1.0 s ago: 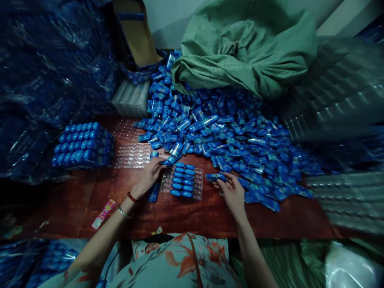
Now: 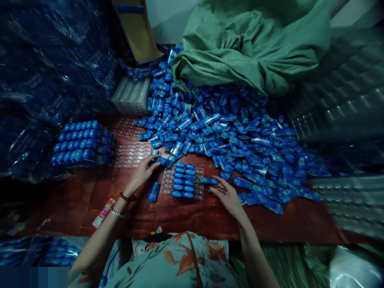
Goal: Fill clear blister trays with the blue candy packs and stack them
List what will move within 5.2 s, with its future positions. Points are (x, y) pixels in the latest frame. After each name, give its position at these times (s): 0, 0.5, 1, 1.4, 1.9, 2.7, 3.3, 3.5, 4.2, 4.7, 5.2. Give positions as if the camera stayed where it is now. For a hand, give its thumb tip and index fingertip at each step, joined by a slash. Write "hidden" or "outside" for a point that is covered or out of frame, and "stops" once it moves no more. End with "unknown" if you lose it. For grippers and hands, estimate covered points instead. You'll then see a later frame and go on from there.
blue candy pack: (163, 162) (149, 168) (150, 168) (124, 169) (154, 155) hidden hidden hidden (165, 166) stops
blue candy pack: (208, 181) (215, 174) (214, 176) (213, 178) (213, 178) (213, 178) (213, 178) (213, 178) (213, 178) (217, 177) (201, 177)
blue candy pack: hidden (173, 157) (173, 157) (173, 157) (175, 153) (177, 146) (201, 165) (200, 168) stops
blue candy pack: (154, 191) (154, 191) (154, 191) (154, 191) (154, 191) (154, 191) (154, 191) (154, 191) (153, 191) (151, 185) (165, 172)
left hand: (160, 162)/(161, 156) (146, 166)/(144, 165) (151, 172)/(151, 166) (136, 174)/(135, 168) (161, 169)/(169, 159) (166, 168)/(173, 165) (166, 168)/(174, 164) (166, 169)/(175, 165) (157, 196)/(154, 179) (150, 190)/(153, 181) (161, 176)/(167, 170)
right hand: (210, 186)/(211, 176) (216, 177)/(217, 175) (204, 162)/(199, 161) (192, 154)/(188, 154) (177, 152)/(170, 156) (181, 152)/(175, 147) (203, 167)/(197, 161) (202, 169)/(196, 164) (228, 179)/(226, 179) (219, 180)/(221, 177) (208, 183)/(200, 177)

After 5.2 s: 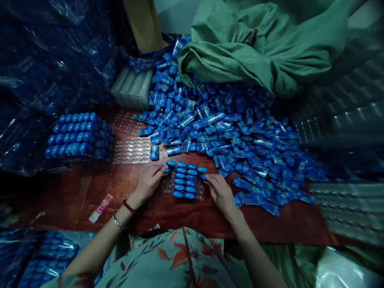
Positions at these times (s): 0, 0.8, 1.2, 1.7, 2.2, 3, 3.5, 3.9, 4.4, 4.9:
blue candy pack: (202, 177) (200, 176) (212, 177) stops
blue candy pack: (166, 170) (170, 171) (180, 169) stops
blue candy pack: (154, 152) (154, 152) (156, 152) (143, 162) (165, 179) (178, 174) stops
blue candy pack: (174, 151) (174, 151) (171, 151) (213, 183) (202, 183) hidden hidden (211, 181) stops
blue candy pack: hidden hidden hidden hidden hidden hidden (172, 164) (155, 193) (163, 195) (159, 193)
blue candy pack: hidden hidden hidden hidden hidden hidden (163, 152) (153, 168) stops
left hand: (162, 174)/(168, 168) (162, 171)/(168, 164) (156, 157)/(159, 147) (138, 170)/(135, 161) (157, 186)/(165, 179) (174, 148)/(170, 133) (174, 166)/(172, 154) (157, 192)/(155, 176) (167, 188)/(167, 181) (164, 187)/(162, 180)
right hand: (209, 183)/(201, 176) (205, 175)/(199, 166) (177, 150)/(171, 149) (217, 185)/(216, 179) (212, 187)/(200, 180) (212, 190)/(206, 183) (213, 193)/(209, 180) (213, 192)/(213, 178) (246, 183)/(243, 176) (238, 183)/(239, 176)

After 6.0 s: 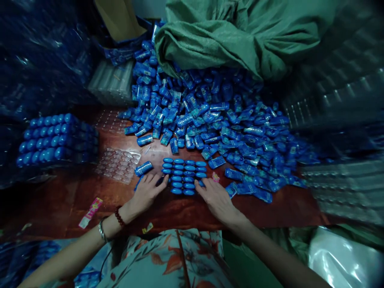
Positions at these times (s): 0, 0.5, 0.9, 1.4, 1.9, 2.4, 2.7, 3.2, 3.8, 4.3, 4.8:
clear blister tray: (184, 177) (184, 177) (184, 177) (184, 177) (184, 177) (184, 177) (184, 177) (184, 177) (185, 173) (187, 177) (4, 146)
blue candy pack: (143, 168) (147, 167) (149, 179) (164, 184) (165, 182) (166, 179) (166, 179) (166, 179) (166, 179) hidden hidden
blue candy pack: (139, 183) (139, 183) (139, 183) (139, 183) (139, 183) (141, 188) (145, 186) (157, 188) (164, 185) hidden hidden
blue candy pack: (217, 162) (214, 163) (228, 174) (202, 190) (202, 188) (201, 186) (201, 186) (201, 186) (201, 186) hidden hidden
blue candy pack: hidden (228, 193) (228, 193) (228, 193) (228, 193) (228, 192) (219, 189) (202, 195) (202, 190) hidden hidden
left hand: (159, 185)/(170, 177) (145, 172)/(143, 163) (141, 184)/(146, 176) (157, 191)/(165, 183) (163, 191)/(173, 184) (137, 187)/(139, 181) (152, 189)/(152, 178) (152, 191)/(157, 187) (163, 192)/(169, 192) (166, 179)/(163, 165) outside
right hand: (204, 189)/(194, 183) (222, 169)/(212, 159) (225, 177)/(226, 169) (212, 196)/(202, 187) (204, 193)/(194, 183) (235, 201)/(220, 184) (220, 191)/(216, 181) (209, 201)/(202, 191) (206, 197)/(196, 189) (203, 178)/(209, 164) outside

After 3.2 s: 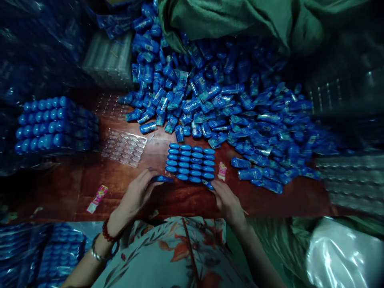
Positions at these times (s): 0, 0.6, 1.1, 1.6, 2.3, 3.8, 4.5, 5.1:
clear blister tray: (190, 164) (190, 163) (191, 167) outside outside stops
clear blister tray: (124, 147) (124, 147) (124, 147) (124, 147) (126, 150) (192, 189) (174, 185) (174, 185)
blue candy pack: (158, 179) (158, 179) (158, 179) (158, 179) (130, 183) (173, 202) (153, 177) (164, 172)
blue candy pack: hidden hidden hidden hidden hidden (208, 207) (185, 182) (177, 175)
left hand: (157, 180)/(162, 177) (167, 182)/(173, 181) (171, 168)/(167, 154) outside (126, 187)/(129, 179) (172, 196)/(175, 190) (157, 178)/(158, 173) (157, 174)/(166, 173)
right hand: (216, 191)/(208, 181) (213, 187)/(202, 179) (210, 168)/(216, 154) outside (144, 158)/(135, 153) (208, 193)/(206, 187) (194, 175)/(194, 165) (189, 173)/(186, 167)

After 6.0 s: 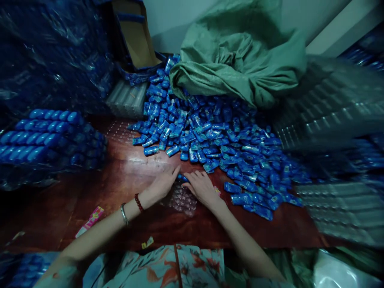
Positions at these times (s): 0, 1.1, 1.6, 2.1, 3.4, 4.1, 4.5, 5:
clear blister tray: (180, 198) (182, 187) stops
blue candy pack: (182, 178) (189, 173) stops
blue candy pack: hidden (190, 203) (193, 192) (195, 182) (186, 178) stops
blue candy pack: hidden (194, 151) (174, 178) hidden (178, 177) stops
blue candy pack: hidden hidden hidden hidden hidden (165, 154) (172, 183) (176, 186)
blue candy pack: hidden hidden (216, 168) (216, 168) (217, 165) (196, 188) (191, 186) (188, 185)
left hand: (169, 181)/(177, 174) (188, 157)/(194, 149) (165, 185)/(171, 178) (173, 182)/(180, 180) (169, 178)/(176, 171) (164, 160)/(164, 156) (169, 185)/(171, 183) (169, 185)/(176, 181)
right hand: (184, 182)/(183, 176) (199, 206)/(197, 200) unknown

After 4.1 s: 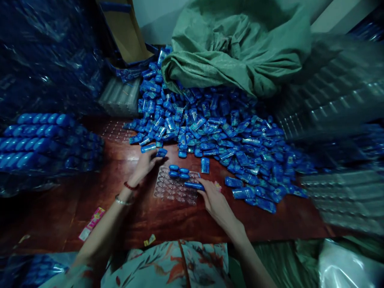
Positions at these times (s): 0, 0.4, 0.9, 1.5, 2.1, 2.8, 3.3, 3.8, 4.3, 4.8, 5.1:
clear blister tray: (176, 185) (176, 185) (176, 185) (176, 185) (176, 185) (172, 186) (172, 185) (186, 183) stops
blue candy pack: (161, 153) (168, 182) (173, 186) (178, 181) (171, 179) (182, 178) stops
blue candy pack: (194, 186) (189, 183) (186, 184) (190, 180) (181, 179) (193, 179) stops
blue candy pack: (205, 166) (205, 166) (205, 166) (205, 166) (205, 166) (204, 165) (195, 190) (203, 188) (195, 185) (190, 188) (188, 188)
blue candy pack: hidden hidden hidden hidden hidden (181, 155) (182, 149) (183, 148) (165, 181) (179, 187) (178, 189)
left hand: (162, 158)/(162, 154) (168, 184)/(170, 182) (168, 183)/(175, 179) (169, 182)/(176, 178) (167, 180)/(170, 174) (179, 157)/(182, 154) (178, 154)/(182, 147) (183, 152)/(182, 149) (158, 183)/(162, 179) (174, 189)/(183, 185) (171, 192)/(178, 190)
right hand: (201, 190)/(195, 182) (193, 187)/(183, 184) (190, 185)/(184, 184) (192, 185)/(185, 181) (190, 183)/(182, 178) (204, 165)/(211, 157) (198, 189)/(201, 181) (206, 187)/(202, 181) (202, 191)/(191, 181) (197, 192)/(188, 183) (197, 191)/(187, 183)

